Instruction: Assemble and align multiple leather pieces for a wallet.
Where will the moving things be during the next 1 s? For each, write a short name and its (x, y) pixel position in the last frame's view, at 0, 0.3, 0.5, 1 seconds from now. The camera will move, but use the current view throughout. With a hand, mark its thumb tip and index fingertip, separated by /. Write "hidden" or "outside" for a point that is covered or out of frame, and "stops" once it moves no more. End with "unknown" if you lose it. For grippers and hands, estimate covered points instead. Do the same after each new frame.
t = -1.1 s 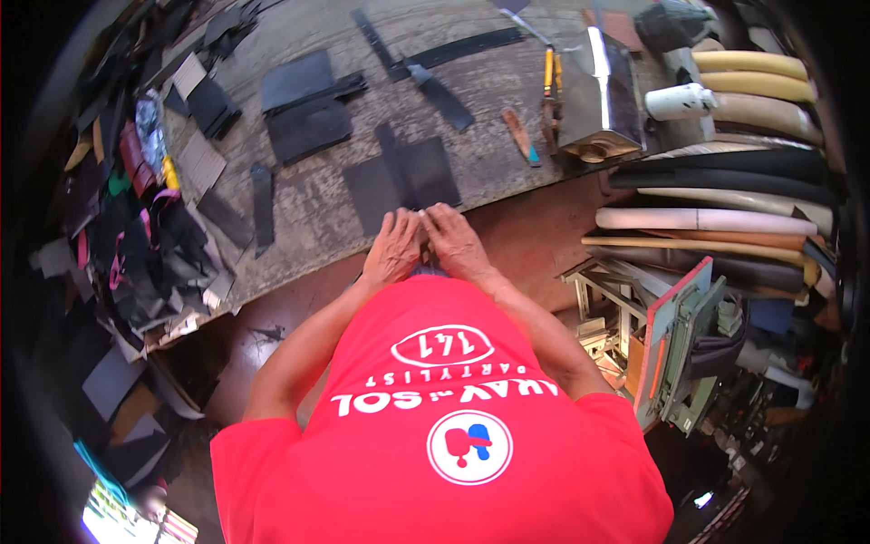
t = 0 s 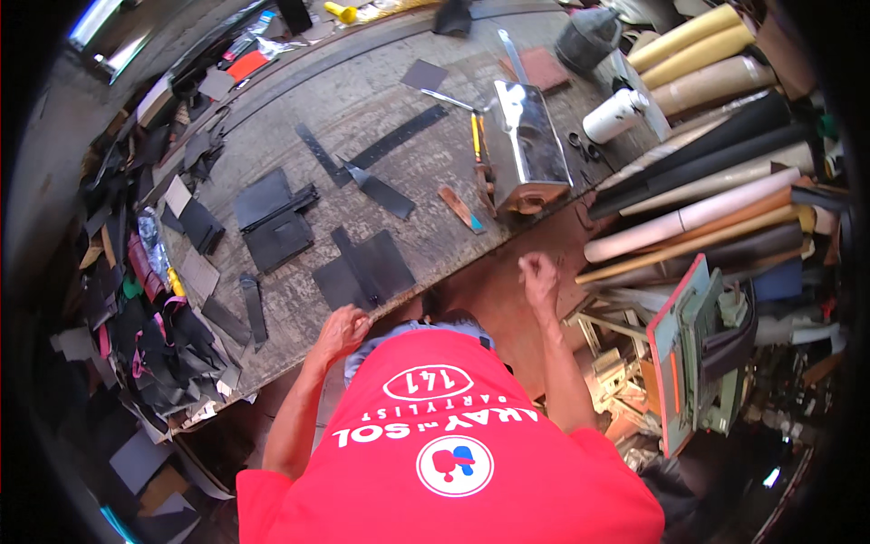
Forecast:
left hand: (368, 324)/(365, 326) (382, 418)/(385, 411) (397, 426)/(399, 414) (394, 458)/(396, 448)

